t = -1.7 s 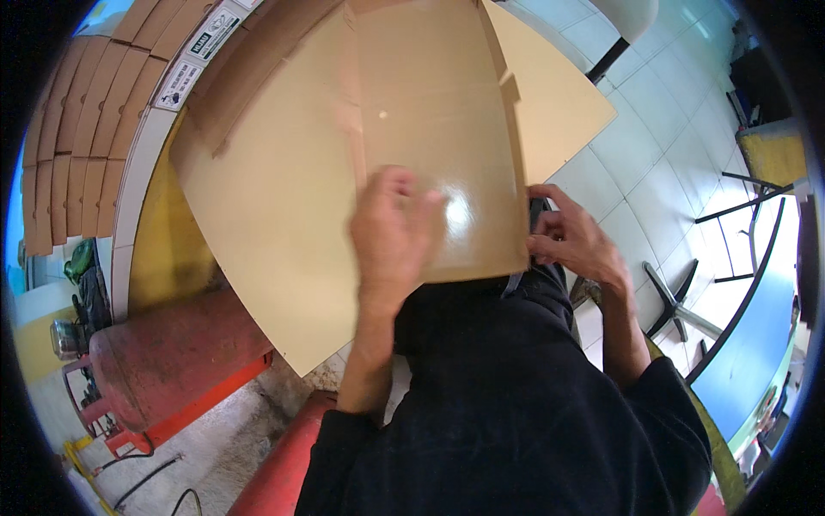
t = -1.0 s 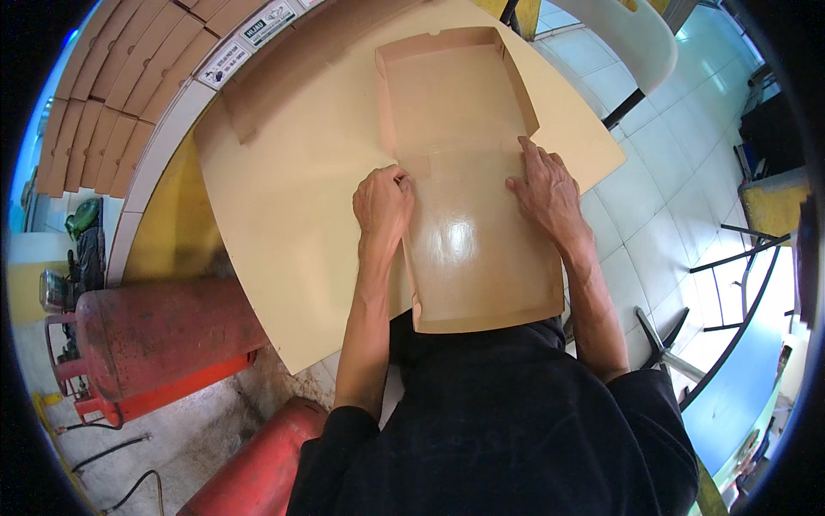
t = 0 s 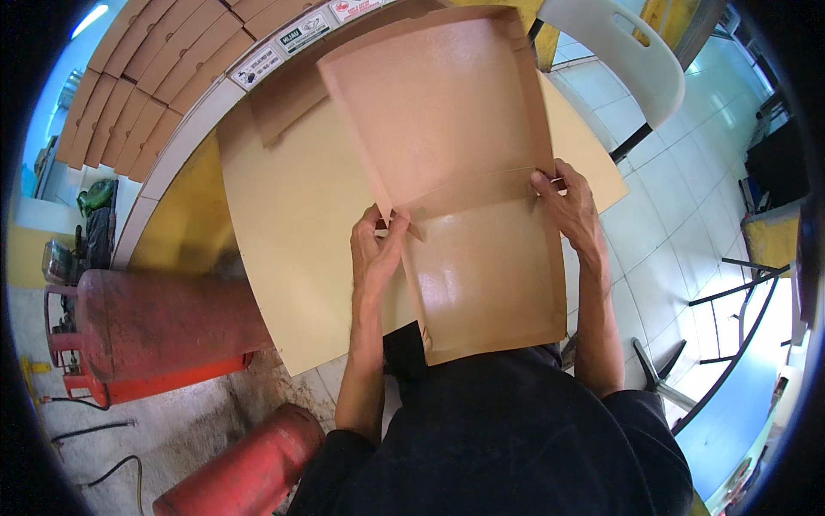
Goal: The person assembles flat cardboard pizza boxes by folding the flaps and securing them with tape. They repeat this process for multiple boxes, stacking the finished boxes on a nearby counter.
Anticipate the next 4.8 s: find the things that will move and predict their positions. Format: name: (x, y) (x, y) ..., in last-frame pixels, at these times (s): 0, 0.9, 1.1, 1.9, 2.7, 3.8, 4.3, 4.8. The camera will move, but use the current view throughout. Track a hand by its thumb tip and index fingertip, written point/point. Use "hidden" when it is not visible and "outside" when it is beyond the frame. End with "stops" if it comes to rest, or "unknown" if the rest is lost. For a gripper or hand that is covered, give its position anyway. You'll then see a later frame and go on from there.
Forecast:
brown cardboard pizza box: (467, 193) (451, 158) (432, 160) (418, 162) (415, 161) (409, 171) (413, 170) (415, 182)
left hand: (406, 211)/(401, 215) (431, 184)/(413, 168) (496, 156)/(491, 166) (481, 174)/(487, 170) (473, 179)/(481, 177) (481, 182)/(485, 172) (487, 179)/(489, 174) (490, 174)/(492, 176)
right hand: (534, 174)/(538, 176) (515, 148)/(516, 147) (498, 157)/(499, 152) (501, 176)/(503, 168) (495, 182)/(496, 170) (496, 186)/(497, 164) (496, 184)/(500, 164) (505, 210)/(510, 194)

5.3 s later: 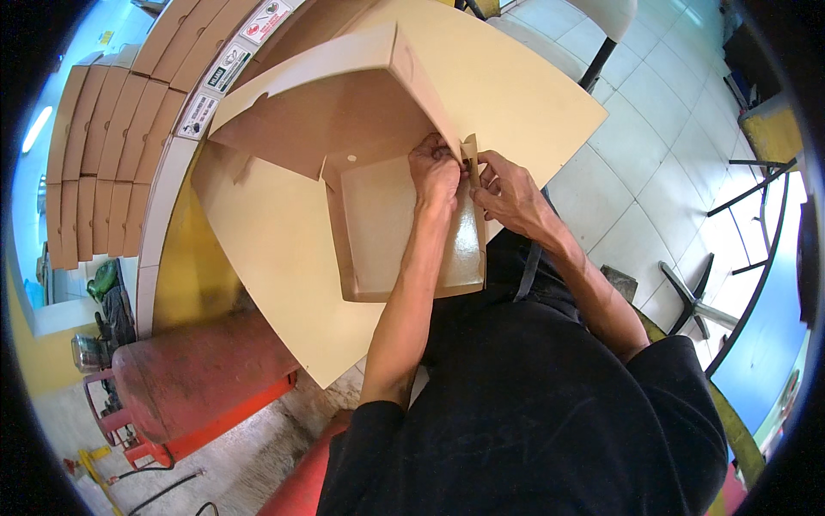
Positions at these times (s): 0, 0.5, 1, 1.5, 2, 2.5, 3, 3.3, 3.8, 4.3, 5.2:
brown cardboard pizza box: (380, 165) (380, 154) (417, 129) (423, 124) (447, 112) (444, 115) (450, 121) (450, 120) (448, 132) (448, 131) (438, 152)
left hand: (453, 155)/(460, 140) (456, 155)/(458, 147) (363, 179)/(353, 183) (377, 160)/(379, 159) (414, 181)/(379, 166) (398, 185)/(379, 173) (405, 187)/(391, 180) (403, 192)/(392, 183) (398, 206)/(378, 191) (395, 208)/(376, 192) (386, 234)/(329, 201)
right hand: (478, 189)/(474, 163) (477, 192)/(474, 152) (514, 112)/(513, 105) (461, 120)/(465, 105) (396, 171)/(404, 168) (397, 178)/(403, 174) (408, 181)/(409, 181) (404, 186)/(398, 185) (400, 192)/(400, 192) (408, 197)/(403, 191) (488, 154)/(506, 156)

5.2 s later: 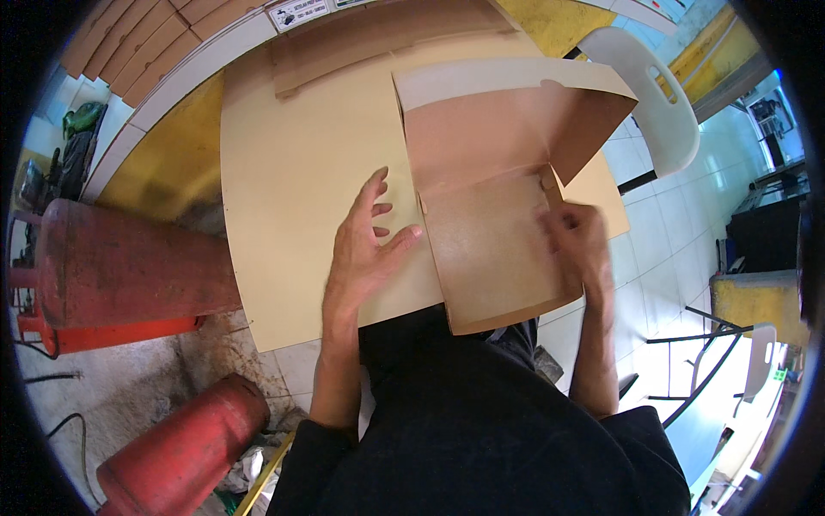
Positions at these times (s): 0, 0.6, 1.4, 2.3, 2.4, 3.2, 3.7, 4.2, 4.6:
brown cardboard pizza box: (492, 183) (457, 210) (443, 179) (440, 160) (455, 138) outside outside outside outside
left hand: (421, 228)/(379, 170) (386, 192)/(382, 157) (365, 251)/(359, 233) (403, 220)/(370, 194) (409, 206)/(373, 176) (427, 133)/(422, 130) (427, 132)/(426, 133) (430, 131)/(429, 131) (426, 127)/(416, 115)
right hand: (535, 208)/(544, 217) (547, 199)/(545, 175) (477, 257)/(483, 218) (495, 232)/(490, 196) (505, 216)/(527, 172) outside outside outside (404, 58)/(397, 56)

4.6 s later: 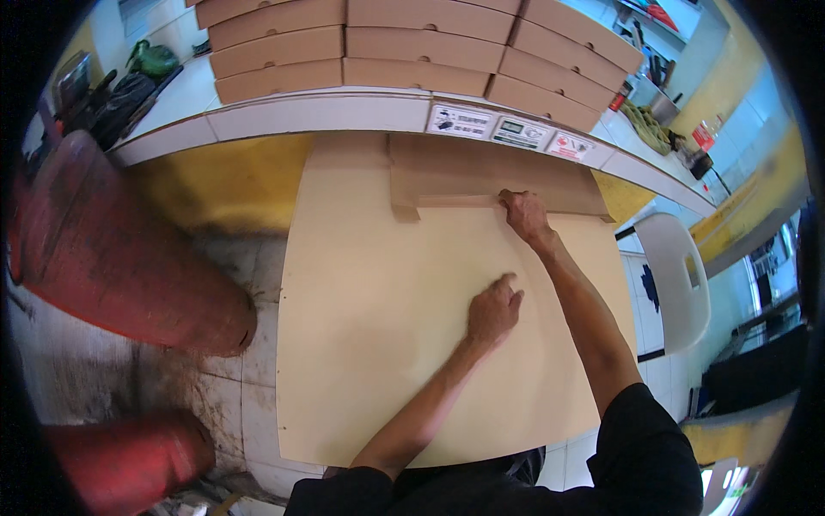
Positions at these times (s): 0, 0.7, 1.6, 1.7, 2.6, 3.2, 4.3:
brown cardboard pizza box: (490, 178) (531, 313) (605, 402) (608, 402) (601, 440) (605, 414) (614, 423)
left hand: (516, 292)/(509, 276) (473, 260)/(465, 237) (726, 354)/(690, 320) (728, 355)/(693, 322) (754, 428)/(704, 424) unknown
right hand: (506, 205)/(500, 200) (570, 349)/(589, 317) (724, 368)/(719, 343) (736, 363)/(726, 338) (715, 412)/(717, 395) (721, 368)/(727, 361) (750, 384)/(775, 340)

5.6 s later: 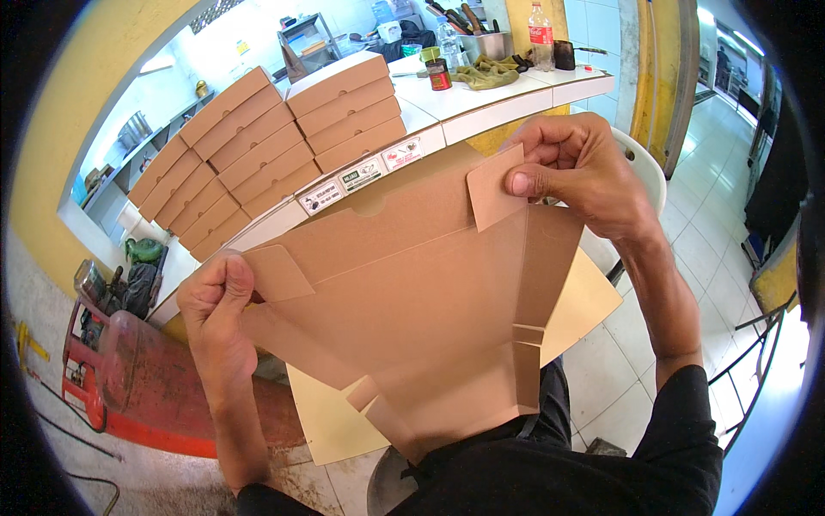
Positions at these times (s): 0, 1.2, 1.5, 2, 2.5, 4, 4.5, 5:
brown cardboard pizza box: (425, 316) (443, 320) (457, 311) (443, 317) (435, 316) (458, 280) (474, 282) (516, 336)
left hand: (235, 258)/(256, 284) (321, 291)/(361, 289) (352, 349)/(367, 299) (308, 288)/(338, 313) (334, 306)/(353, 328) (365, 292)/(380, 280) (407, 277)/(415, 288) (459, 288)/(469, 302)
right hand: (501, 181)/(492, 159) (581, 163)/(540, 153) (581, 174)/(544, 173) (595, 233)/(552, 218) (542, 229)/(523, 235) (523, 226)/(520, 220) (560, 224)/(536, 227) (559, 291)/(556, 300)

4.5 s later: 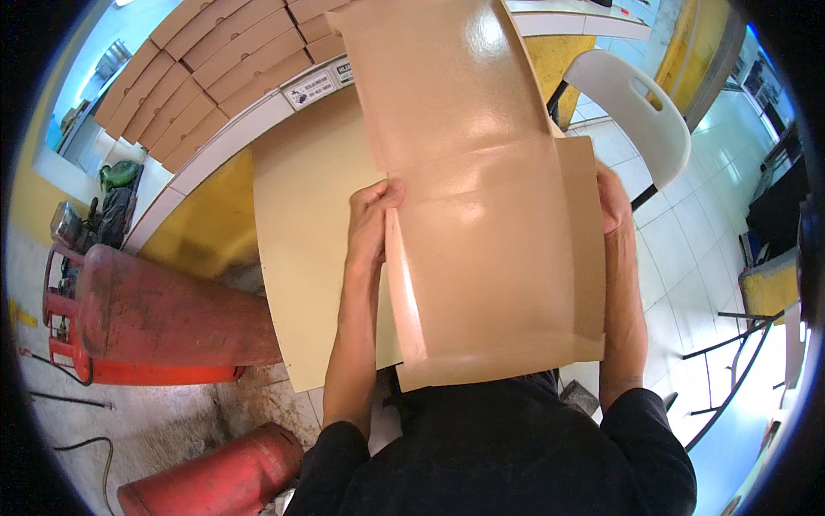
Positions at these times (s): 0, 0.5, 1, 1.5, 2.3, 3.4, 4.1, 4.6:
brown cardboard pizza box: (480, 193) (516, 261) (506, 264) (499, 255) (467, 266) (466, 275) (463, 253) (464, 253)
left hand: (402, 181)/(411, 194) (459, 199)/(467, 216) (453, 247)/(463, 263) (443, 263)/(458, 273) (422, 320)/(434, 338) (437, 362)/(434, 374) (418, 320)/(433, 334) (428, 322)/(438, 331)
right hand: (582, 147)/(555, 145) (567, 220)/(562, 229) (566, 228)/(553, 237) (555, 254)/(544, 264) (535, 304)/(535, 316) (537, 339)/(533, 330) (533, 311)/(533, 300) (542, 317)/(532, 324)

